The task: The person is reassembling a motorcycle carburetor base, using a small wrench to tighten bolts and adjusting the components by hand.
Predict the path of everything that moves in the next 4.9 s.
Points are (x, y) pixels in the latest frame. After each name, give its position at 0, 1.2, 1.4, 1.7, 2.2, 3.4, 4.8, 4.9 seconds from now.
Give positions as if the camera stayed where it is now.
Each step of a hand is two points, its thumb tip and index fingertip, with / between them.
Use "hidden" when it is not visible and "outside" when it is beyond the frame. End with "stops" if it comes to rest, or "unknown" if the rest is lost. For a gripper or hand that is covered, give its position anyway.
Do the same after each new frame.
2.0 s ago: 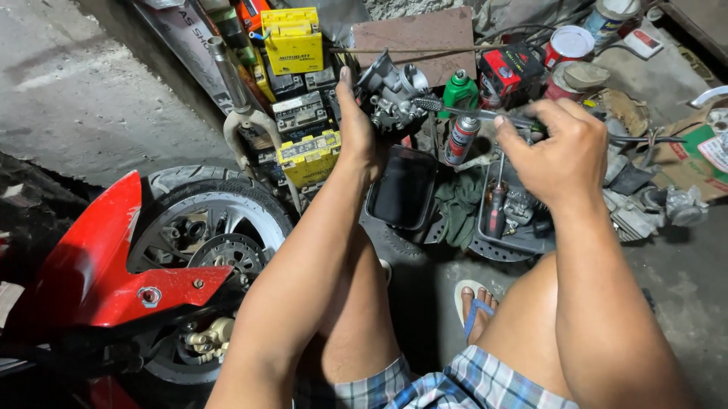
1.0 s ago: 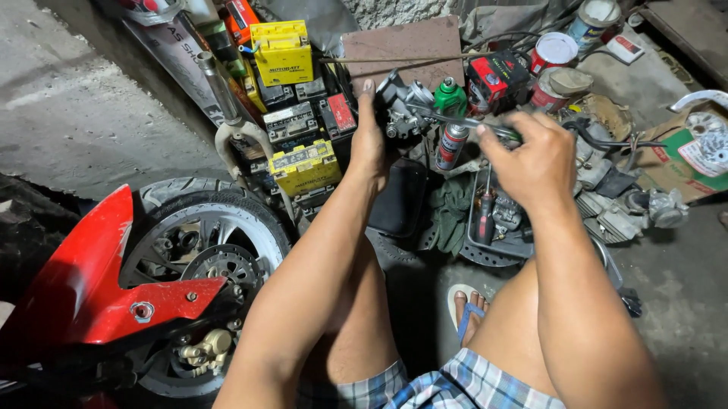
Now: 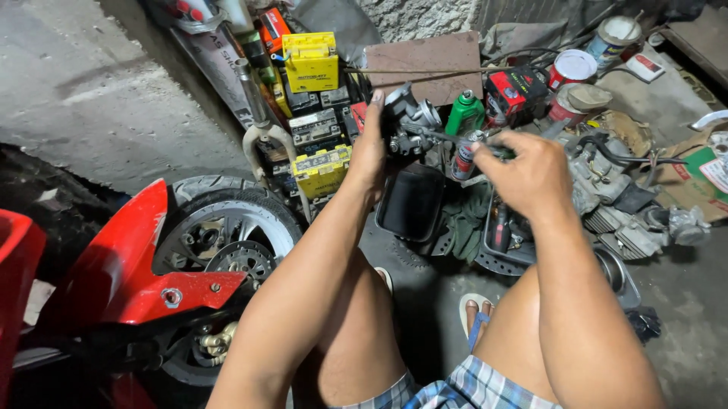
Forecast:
silver metal carburetor: (411, 122) (401, 121) (405, 122) (406, 124) (409, 139) (445, 129) (420, 171) (420, 170)
gray and green toothbrush: (461, 140) (467, 188) (463, 193) (461, 199) (464, 189) (475, 187) stops
left hand: (389, 79)/(393, 114) (353, 82)/(384, 99) (355, 90)/(400, 104) (354, 80)/(380, 101) (363, 76)/(383, 108) (443, 122)/(445, 133) (392, 151)/(418, 159) (394, 152)/(418, 161)
right hand: (479, 156)/(495, 156) (485, 193)/(486, 190) (476, 197)/(479, 191) (473, 202)/(481, 198) (474, 191)/(489, 190) (485, 191)/(489, 188) (491, 197)/(486, 198) (487, 197)/(485, 199)

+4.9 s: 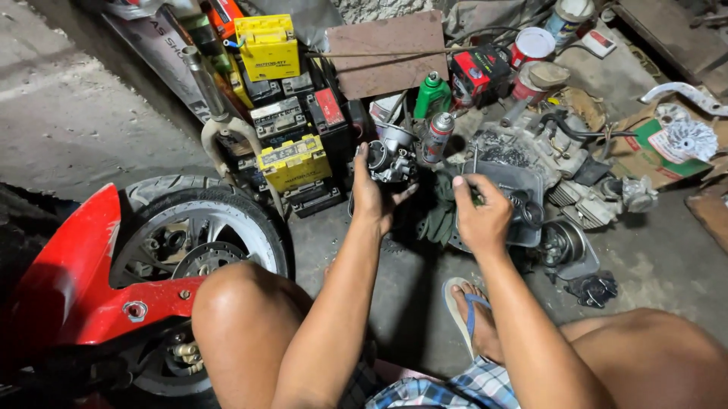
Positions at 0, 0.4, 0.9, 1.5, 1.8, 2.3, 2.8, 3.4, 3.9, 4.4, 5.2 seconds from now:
gray and green toothbrush: (450, 169) (432, 168) (433, 165) (433, 168) (431, 166) (430, 167) (426, 167) (439, 162) (453, 158) (454, 159) (444, 163)
left hand: (363, 140)/(388, 147) (383, 145)/(380, 154) (370, 140)/(376, 149) (358, 138)/(373, 145) (377, 143)/(383, 143) (367, 140)/(377, 140) (357, 140)/(373, 143) (359, 142)/(407, 152) (358, 142)/(409, 153) (363, 143)/(411, 156) (365, 144)/(409, 155)
right hand: (461, 181)/(458, 183) (443, 179)/(446, 178) (448, 177)/(449, 177) (447, 180)/(447, 182) (446, 178)/(445, 181) (448, 184)/(444, 185) (442, 179)/(441, 180) (452, 173)/(455, 170) (470, 170)/(472, 172) (476, 168)/(480, 165) (458, 174)/(460, 169)

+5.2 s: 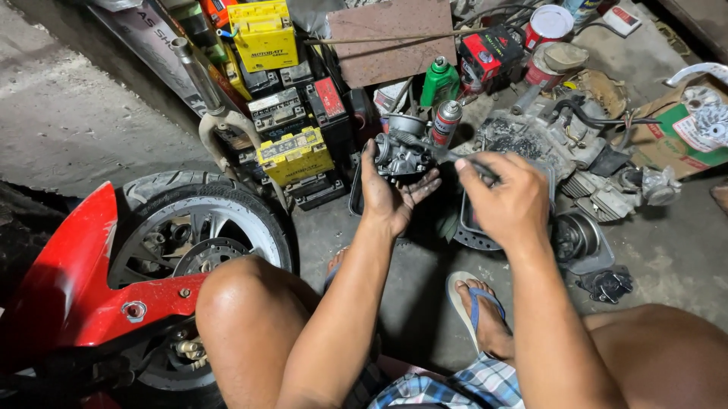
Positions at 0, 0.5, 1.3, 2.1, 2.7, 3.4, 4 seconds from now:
silver metal carburetor: (402, 148) (400, 144) (405, 144) (400, 142) (396, 143) (381, 137) (381, 134)
left hand: (368, 136)/(414, 147) (362, 130)/(394, 132) (376, 134)/(395, 137) (367, 130)/(390, 133) (364, 129)/(388, 132) (343, 130)/(389, 130) (353, 124)/(383, 125)
right hand: (465, 168)/(467, 164) (456, 171)/(459, 172) (466, 173)/(469, 174) (466, 173)/(472, 172) (459, 172)/(467, 166) (466, 176)/(474, 173) (462, 178)/(464, 179)

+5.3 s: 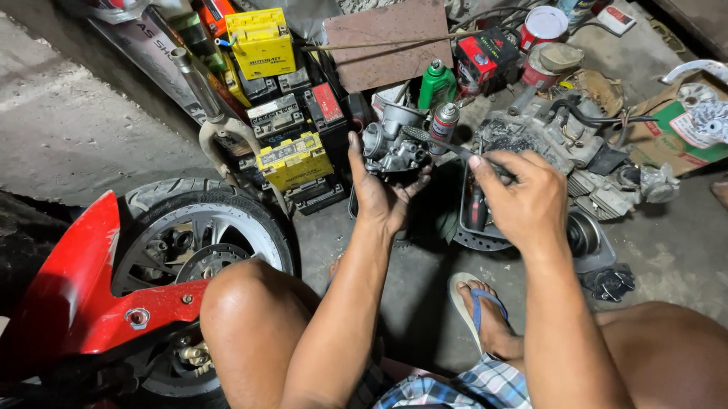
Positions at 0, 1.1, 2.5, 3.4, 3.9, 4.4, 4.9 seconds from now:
gray and green toothbrush: (460, 151) (477, 153) (477, 143) (474, 143) (473, 146) (475, 145) (459, 148)
left hand: (348, 130)/(400, 134) (360, 143)/(418, 146) (348, 137)/(403, 143) (353, 132)/(394, 135) (356, 132)/(398, 141) stops
right hand: (478, 164)/(484, 163) (495, 162)/(513, 158) (495, 163)/(497, 170) (491, 158)/(501, 155) (489, 158)/(499, 156) (490, 158)/(502, 159) (474, 162)/(484, 159)

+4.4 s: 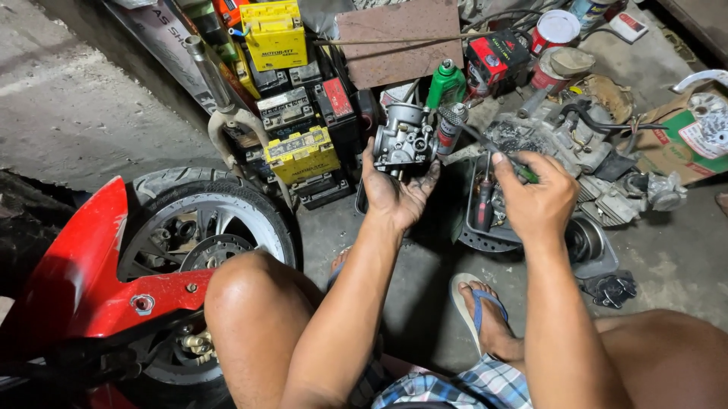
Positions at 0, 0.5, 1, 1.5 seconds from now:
gray and green toothbrush: (487, 145) (470, 148) (479, 145) (486, 143)
right hand: (501, 159)/(513, 160) (485, 162)/(496, 160) (494, 160)/(506, 158) (503, 160)/(513, 159)

